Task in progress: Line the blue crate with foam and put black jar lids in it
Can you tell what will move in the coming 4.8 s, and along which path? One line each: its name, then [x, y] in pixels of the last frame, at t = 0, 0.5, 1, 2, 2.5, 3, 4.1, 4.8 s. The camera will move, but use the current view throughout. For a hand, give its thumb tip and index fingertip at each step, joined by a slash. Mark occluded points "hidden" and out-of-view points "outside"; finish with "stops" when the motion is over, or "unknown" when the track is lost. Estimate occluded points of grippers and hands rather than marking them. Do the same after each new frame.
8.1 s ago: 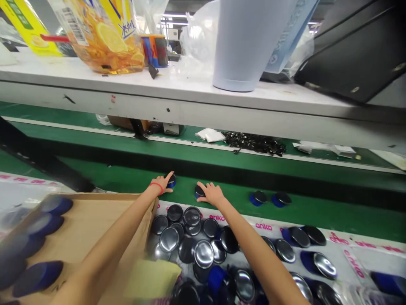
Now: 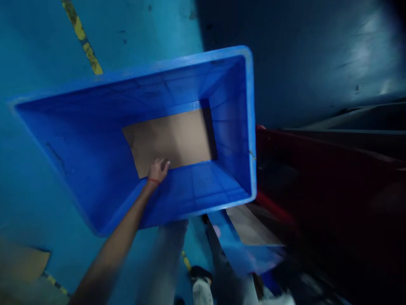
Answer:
brown cardboard sheet: [170, 141] [184, 185] stops
pink and grey printed sheet: hidden hidden hidden hidden [129, 193] hidden [167, 134] [167, 133]
stack of blue and brown liner sheets: [247, 241] [250, 242] [258, 245] outside outside outside [209, 264] [209, 264]
left hand: [176, 172]/[174, 166] [247, 252]/[245, 232] [238, 239]/[236, 227] unknown

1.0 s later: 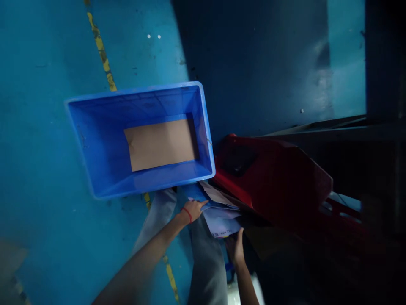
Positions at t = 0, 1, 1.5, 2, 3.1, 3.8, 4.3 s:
pink and grey printed sheet: hidden [126, 188] [128, 145] hidden [158, 131] [158, 130] [168, 142]
stack of blue and brown liner sheets: [219, 213] [215, 223] [203, 214] [203, 207] [162, 167] [162, 167] hidden
left hand: [205, 211]/[205, 203] outside outside unknown
right hand: [240, 220]/[231, 219] [227, 230]/[236, 218] [198, 214]/[215, 195] [180, 184]/[188, 171] [187, 156]/[191, 151] [173, 141]/[174, 127] [186, 139]/[183, 129]

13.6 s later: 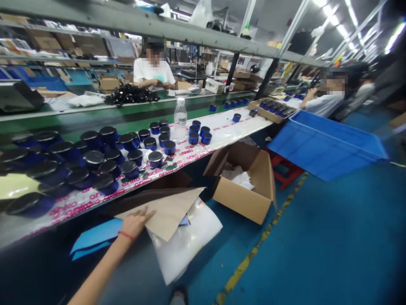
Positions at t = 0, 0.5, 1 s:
stack of blue and brown liner sheets: [155, 216] [165, 185] [184, 200]
left hand: [145, 221]/[152, 210] [160, 192]/[159, 185] [162, 195]/[172, 193]

